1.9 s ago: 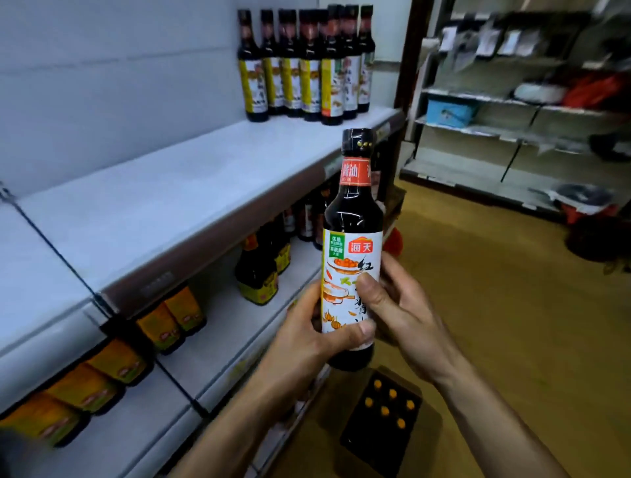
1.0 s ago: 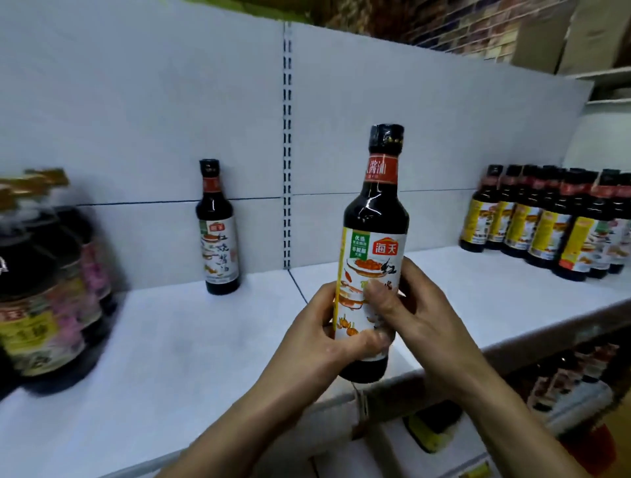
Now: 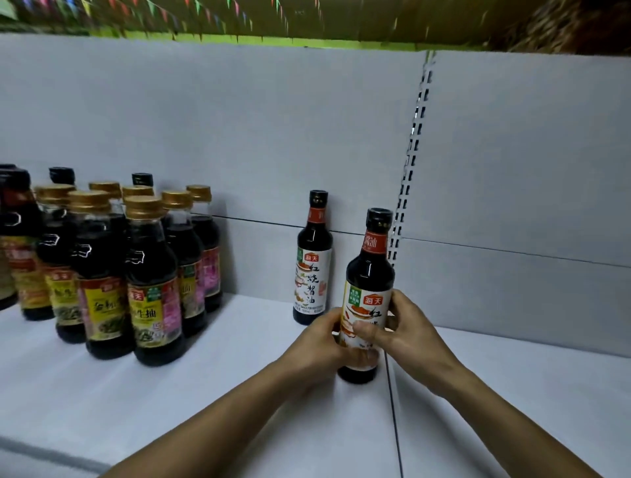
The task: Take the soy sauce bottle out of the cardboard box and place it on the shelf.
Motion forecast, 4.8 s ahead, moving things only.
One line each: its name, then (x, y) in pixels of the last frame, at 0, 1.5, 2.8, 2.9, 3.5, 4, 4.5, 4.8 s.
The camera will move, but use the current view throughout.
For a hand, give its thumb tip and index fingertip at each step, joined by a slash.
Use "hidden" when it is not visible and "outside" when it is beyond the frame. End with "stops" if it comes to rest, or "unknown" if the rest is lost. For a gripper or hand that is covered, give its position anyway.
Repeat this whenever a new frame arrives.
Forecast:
dark soy sauce bottle with white label: (367, 299) (352, 268) (349, 266) (349, 266) (349, 266) hidden hidden hidden
left hand: (373, 360)/(366, 320) (319, 303)/(304, 279) (316, 285)/(299, 288) (327, 285)/(315, 288) outside unknown
right hand: (350, 324)/(363, 296) (339, 318)/(353, 293) (346, 325)/(371, 300) (347, 332)/(372, 306) outside unknown

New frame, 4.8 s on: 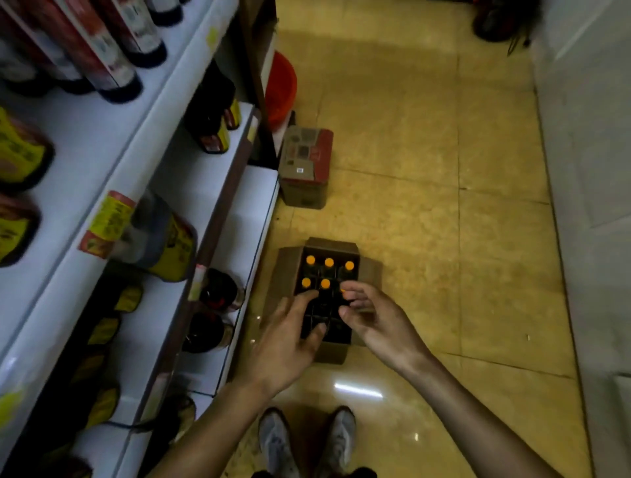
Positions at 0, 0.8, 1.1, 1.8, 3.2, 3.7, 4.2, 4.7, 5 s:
dark soy sauce bottle with white label: hidden (299, 328) (299, 328) (300, 324) (317, 286) (318, 287) (306, 276) (313, 272) (314, 269)
left hand: (322, 320)/(318, 286) (295, 303)/(296, 289) (300, 304)/(303, 293) (297, 307)/(306, 299) (323, 305)/(313, 289) (322, 311)/(323, 295) (319, 296)/(310, 284) stops
right hand: (342, 307)/(340, 284) (302, 327)/(301, 316) (300, 330)/(298, 317) (297, 326)/(297, 318) (309, 289)/(325, 269) (321, 283)/(314, 276) (307, 294)/(308, 275) (310, 290)/(314, 271) (309, 288)/(314, 274)

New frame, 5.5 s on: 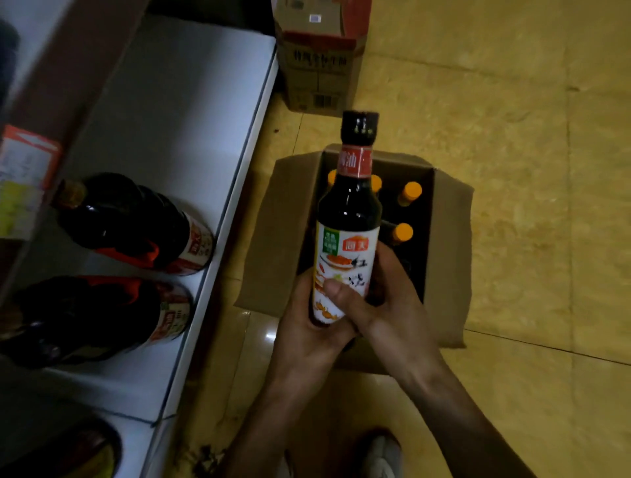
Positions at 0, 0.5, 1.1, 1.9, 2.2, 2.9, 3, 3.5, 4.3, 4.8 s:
dark soy sauce bottle with white label: (347, 235) (345, 332) hidden hidden hidden hidden hidden hidden hidden hidden
left hand: (362, 313)/(337, 267) outside/(341, 380) unknown
right hand: (327, 287)/(350, 238) (307, 431)/(350, 322) unknown

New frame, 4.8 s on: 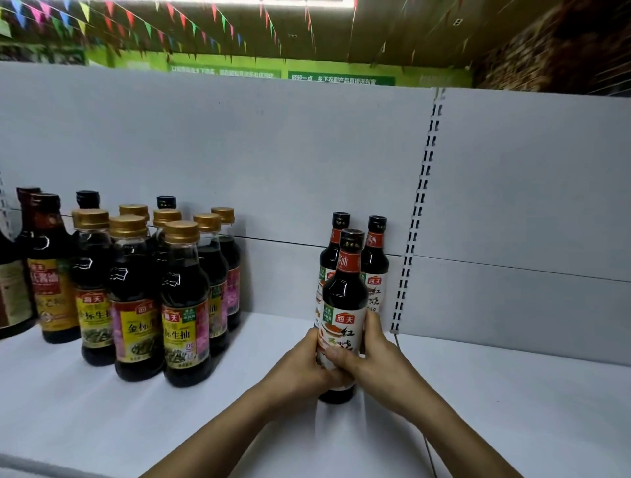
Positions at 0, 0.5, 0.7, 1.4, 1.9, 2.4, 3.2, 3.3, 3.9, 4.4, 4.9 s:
dark soy sauce bottle with white label: (342, 318) (326, 299) (325, 296) (328, 290) (332, 291) (331, 295) (331, 295) (331, 295) hidden hidden hidden
left hand: (344, 376)/(353, 340) (331, 350)/(328, 322) (328, 348)/(326, 324) (333, 345)/(323, 315) (335, 344)/(325, 314) (334, 333)/(305, 306) outside/(557, 430) outside unknown
right hand: (327, 346)/(344, 313) (310, 324)/(330, 292) (307, 321)/(331, 285) (308, 313)/(332, 289) (318, 316)/(335, 288) (335, 334)/(353, 301) (546, 475)/(545, 417) outside unknown

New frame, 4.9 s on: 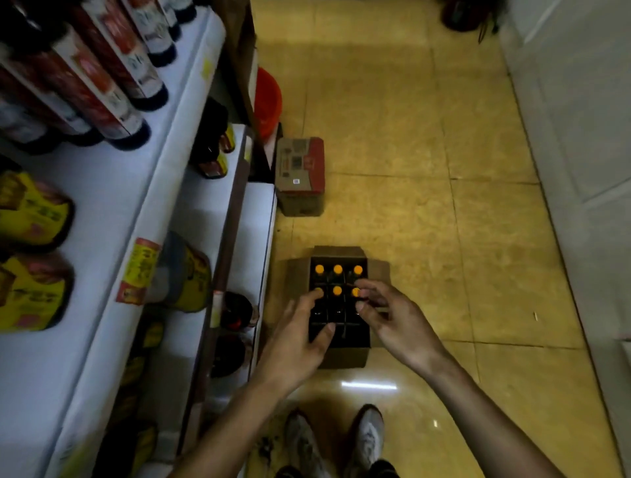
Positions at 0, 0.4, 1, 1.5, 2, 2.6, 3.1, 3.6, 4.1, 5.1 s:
dark soy sauce bottle with white label: hidden hidden hidden (319, 310) (317, 314) (326, 302) (329, 301) (332, 303) (335, 288) (339, 283)
left hand: (333, 321)/(323, 284) (339, 324)/(332, 299) (315, 308)/(317, 288) (311, 308)/(316, 287) (313, 311)/(318, 292) (328, 314)/(327, 285) (333, 314)/(329, 290) (334, 321)/(338, 303) (344, 309)/(332, 292) (349, 310)/(341, 292)
right hand: (359, 304)/(355, 280) (358, 314)/(356, 297) (324, 308)/(320, 296) (320, 315)/(314, 302) (319, 316)/(314, 304) (323, 300)/(326, 293) (328, 298)/(328, 284) (333, 305)/(326, 292) (328, 293)/(333, 276) (342, 295)/(340, 281)

